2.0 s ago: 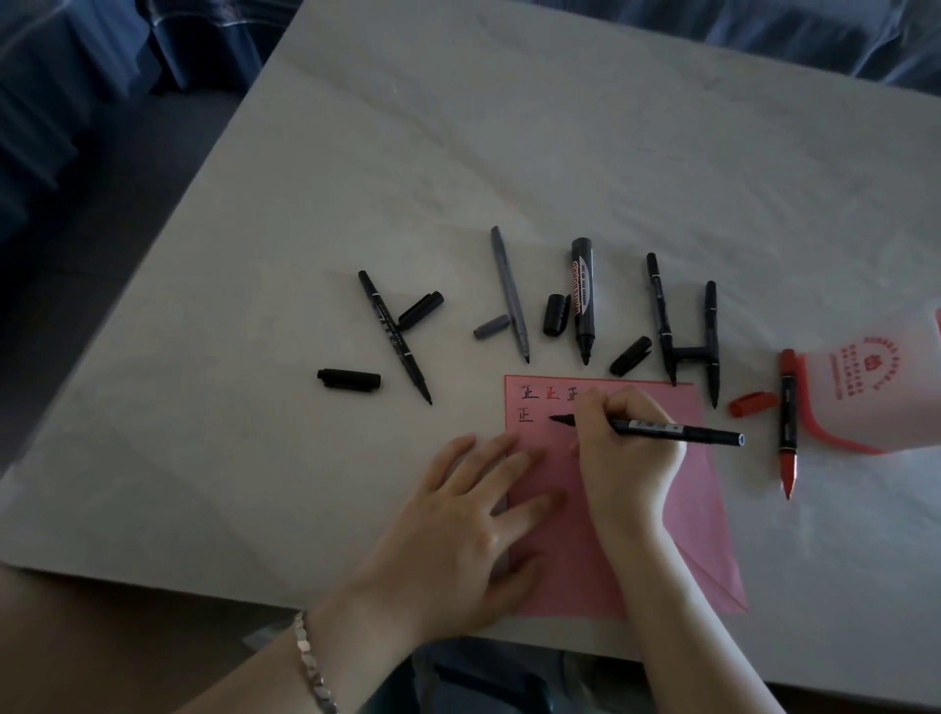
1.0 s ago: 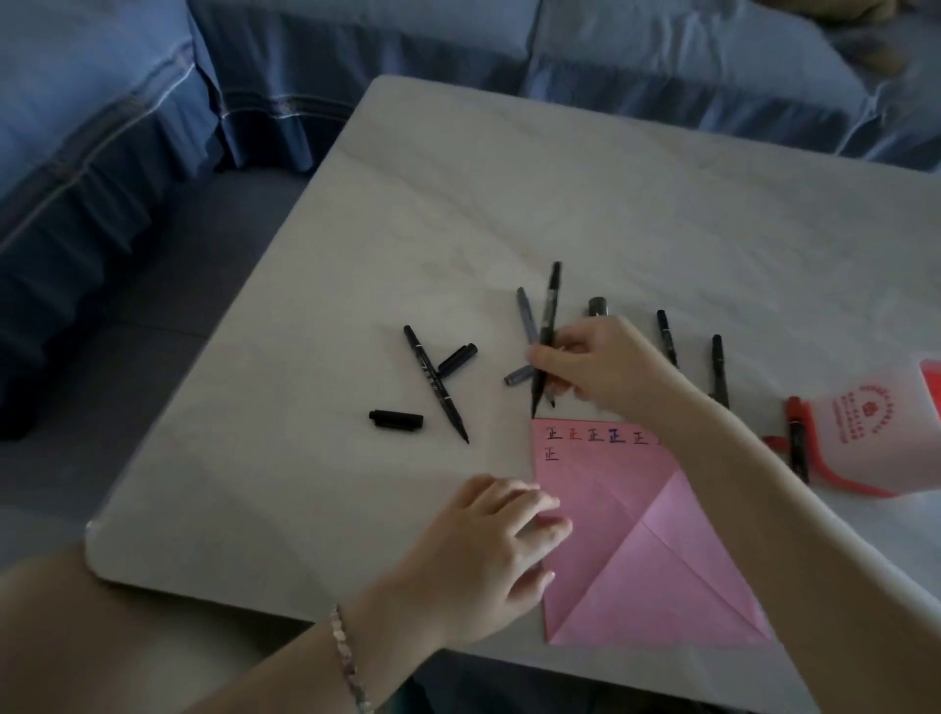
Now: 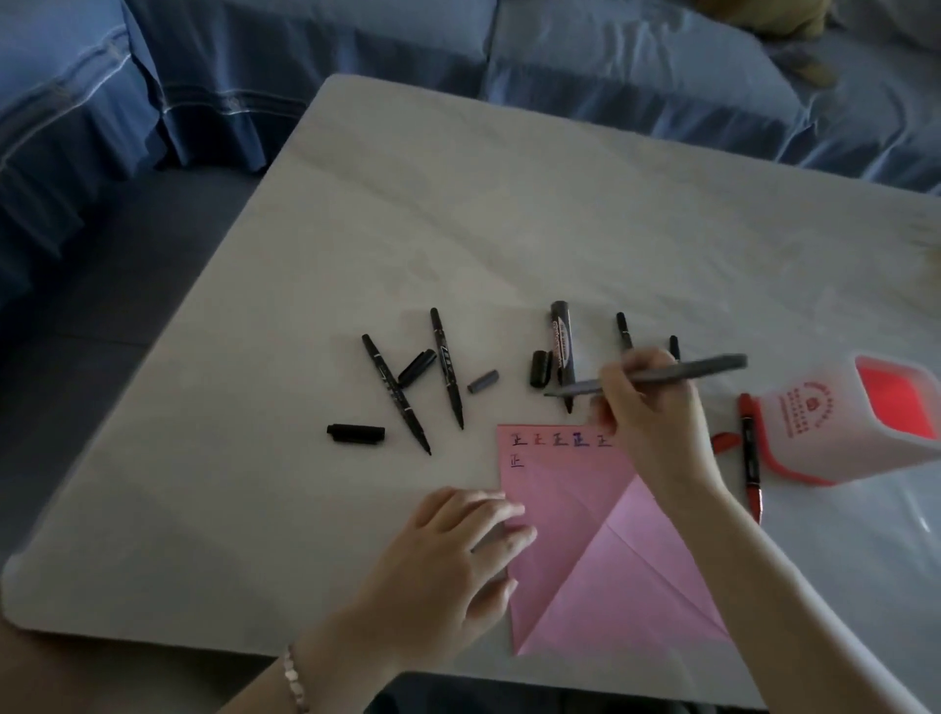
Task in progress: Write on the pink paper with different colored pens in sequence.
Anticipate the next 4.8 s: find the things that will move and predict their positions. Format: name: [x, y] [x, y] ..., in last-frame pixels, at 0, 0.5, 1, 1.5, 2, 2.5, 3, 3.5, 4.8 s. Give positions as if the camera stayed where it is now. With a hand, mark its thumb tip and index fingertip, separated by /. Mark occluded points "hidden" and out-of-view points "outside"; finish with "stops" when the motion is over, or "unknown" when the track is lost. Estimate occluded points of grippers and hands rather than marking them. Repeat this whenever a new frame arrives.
slim gray pen: [650, 375] [650, 475] [640, 469] [633, 470] [635, 469] [640, 470] [635, 469] [640, 470] [512, 366]
right hand: [595, 360]/[599, 373] [567, 426]/[577, 437] [571, 416]/[575, 450] [567, 433]/[575, 467] [573, 434]/[578, 465] [574, 437]/[577, 466] [568, 437]/[572, 467] [573, 441]/[577, 469] [553, 347]/[561, 342]

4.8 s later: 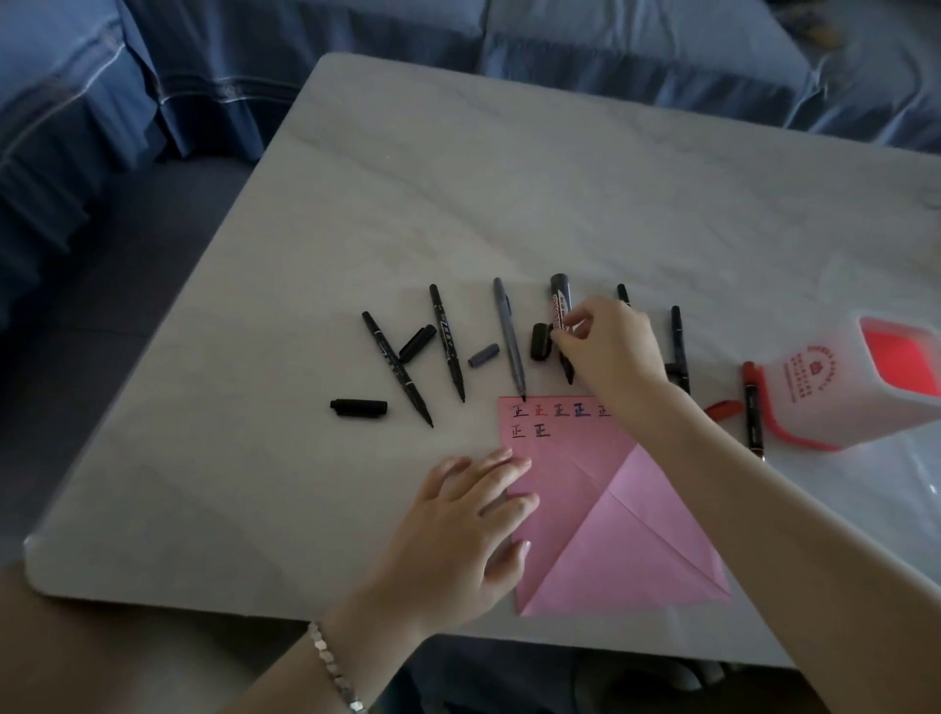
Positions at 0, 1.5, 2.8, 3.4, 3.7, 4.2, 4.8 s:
thick marker with white label: [563, 325] [659, 432] [652, 434] [647, 432] [651, 434] [677, 435] [633, 315]
right hand: [552, 319]/[561, 314] [604, 408]/[611, 422] [597, 416]/[604, 430] [592, 410]/[598, 427] [596, 413]/[603, 432] [621, 410]/[626, 420] [606, 322]/[614, 351]

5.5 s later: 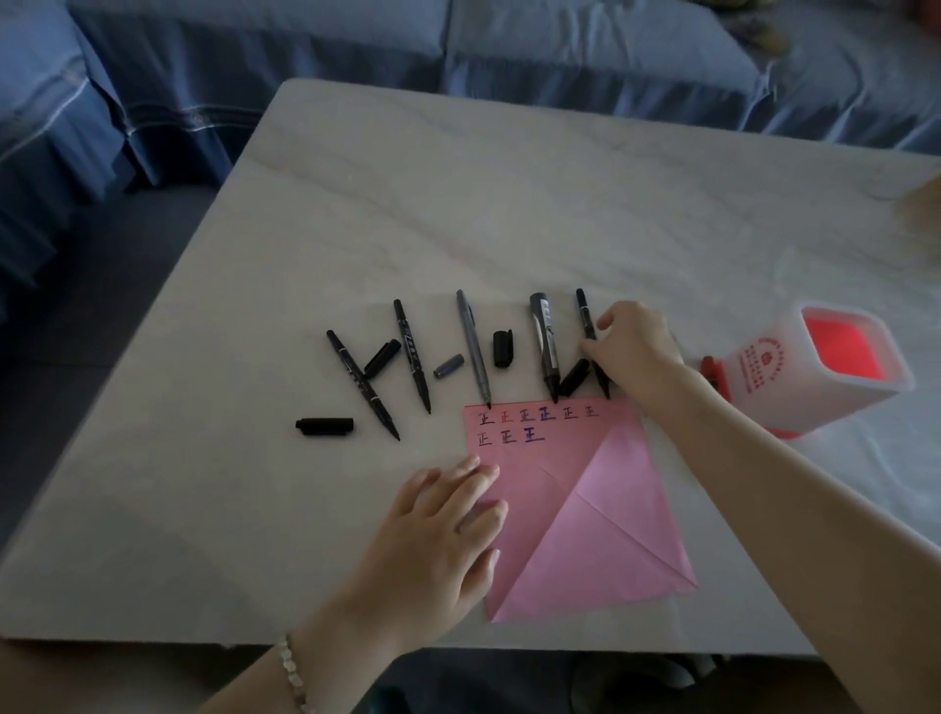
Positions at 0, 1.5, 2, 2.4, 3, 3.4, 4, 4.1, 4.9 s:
thin black twin-tip marker: [593, 343] [654, 431] [644, 429] [644, 430] [649, 430] [645, 430] [652, 428] [655, 428] [636, 329]
left hand: [494, 550]/[495, 519] [573, 585]/[574, 513] [575, 583]/[577, 514] [577, 582]/[577, 513] [576, 580]/[576, 512] [575, 581]/[576, 513] [574, 579]/[576, 511] [575, 579]/[576, 511] [577, 579]/[578, 504]
right hand: [591, 338]/[602, 330] [593, 400]/[594, 430] [587, 401]/[592, 434] [591, 404]/[590, 431] [588, 414]/[589, 434] [585, 407]/[586, 435] [593, 416]/[597, 439] [597, 416]/[602, 439] [603, 346]/[616, 362]

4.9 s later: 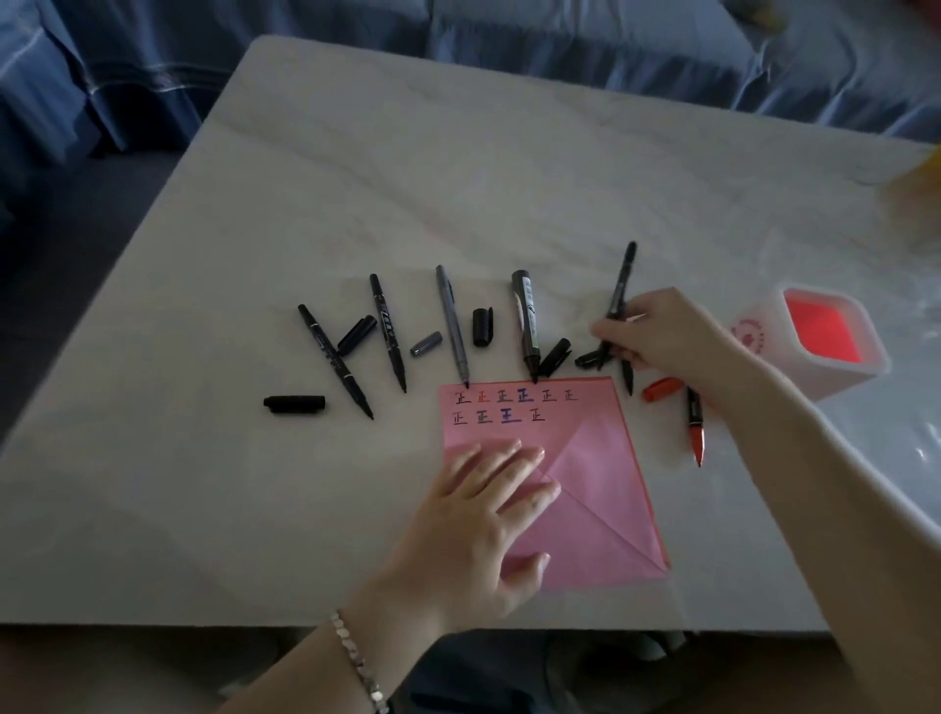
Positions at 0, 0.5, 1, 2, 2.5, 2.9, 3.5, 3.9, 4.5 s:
thin black twin-tip marker: [616, 306] [567, 335] stops
thin black twin-tip marker: [625, 364] [625, 364] [648, 337] [710, 391] [654, 405] [644, 409] stops
right hand: [583, 324]/[596, 341] [619, 324]/[630, 314] [628, 329]/[622, 319] [627, 375]/[619, 377] [593, 373]/[599, 417] [586, 378]/[595, 418] [589, 380]/[596, 417] [588, 389]/[593, 419] [585, 394]/[590, 420]

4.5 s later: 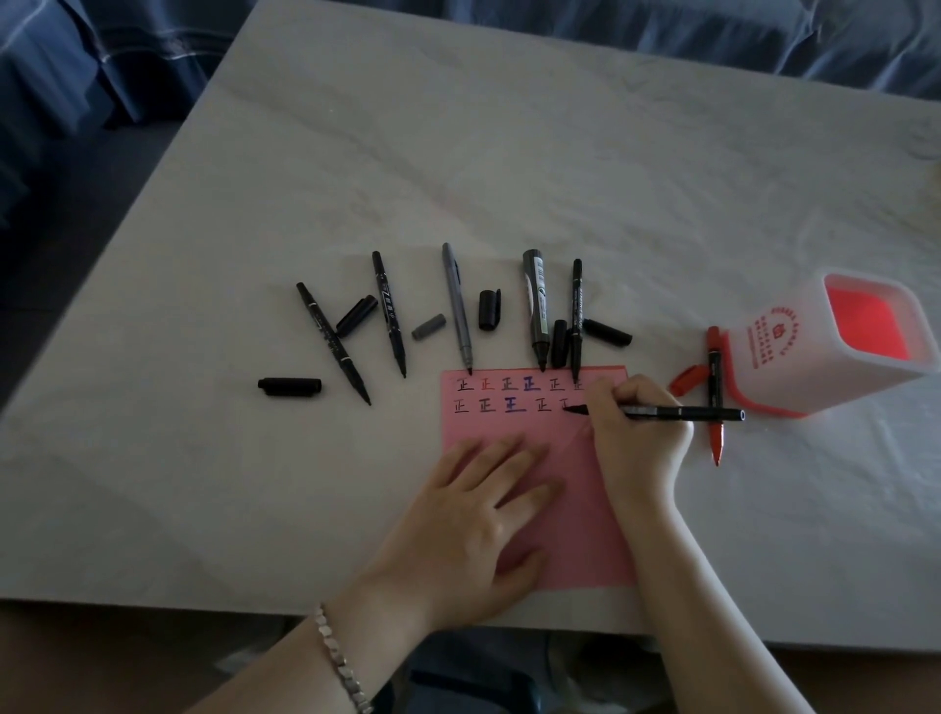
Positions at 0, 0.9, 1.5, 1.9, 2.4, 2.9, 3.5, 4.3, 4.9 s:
thin black twin-tip marker: [656, 412] [736, 369] [647, 349] [646, 342] stops
red twin-tip marker: [715, 392] [715, 392] [733, 397] [740, 399] [825, 417] [803, 451] [717, 409] [709, 408] [707, 410]
left hand: [547, 551]/[554, 484] [548, 551]/[553, 478] [545, 550]/[554, 475] [548, 557]/[555, 484] [549, 540]/[551, 469] [582, 561]/[553, 503] [590, 566]/[590, 492] [591, 560]/[592, 486] [591, 557]/[592, 484]
right hand: [596, 384]/[599, 413] [675, 351]/[674, 348] [651, 347]/[671, 349] [725, 398]/[736, 400] [718, 402]/[716, 410] [656, 394]/[652, 385] [624, 371]/[625, 402] [627, 375]/[625, 404] [625, 385]/[626, 406]

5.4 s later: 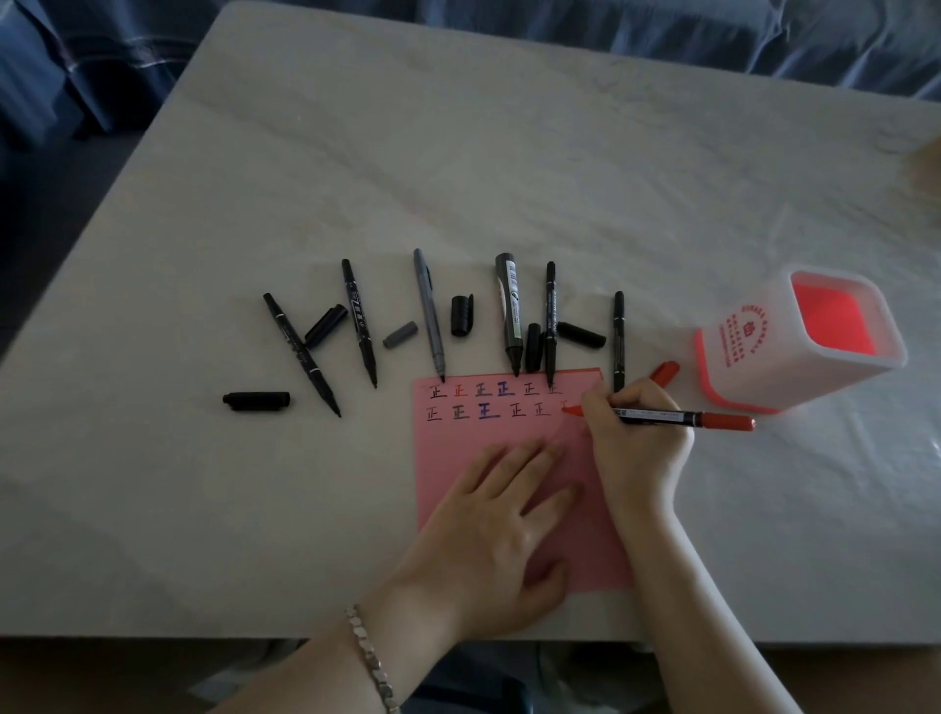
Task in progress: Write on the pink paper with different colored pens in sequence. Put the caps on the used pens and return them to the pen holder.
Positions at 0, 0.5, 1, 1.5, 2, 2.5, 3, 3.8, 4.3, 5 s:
red twin-tip marker: [660, 417] [675, 420] [726, 445] [854, 481] [892, 504] [806, 456] [727, 454] [740, 475] [701, 483] [693, 470]
red marker cap: [665, 374] [665, 374] [665, 374] [665, 374] [610, 387] [532, 407] [498, 419] [515, 410] [558, 472] [598, 453]
left hand: [567, 566]/[570, 488] [568, 567]/[569, 491] [563, 552]/[553, 525] [645, 419]/[641, 402] [692, 360]/[699, 327] [546, 436]/[535, 398] [509, 443]/[507, 386] [504, 408]/[516, 375] [606, 505]/[617, 462] [641, 462]/[630, 424]
right hand: [592, 389]/[599, 413] [612, 393]/[613, 413] [657, 383]/[671, 405] [783, 427]/[785, 422] [817, 448]/[820, 449] [872, 428]/[699, 409] [718, 409]/[683, 447] [782, 455]/[682, 458] [671, 427]/[652, 492] [664, 433]/[674, 489]

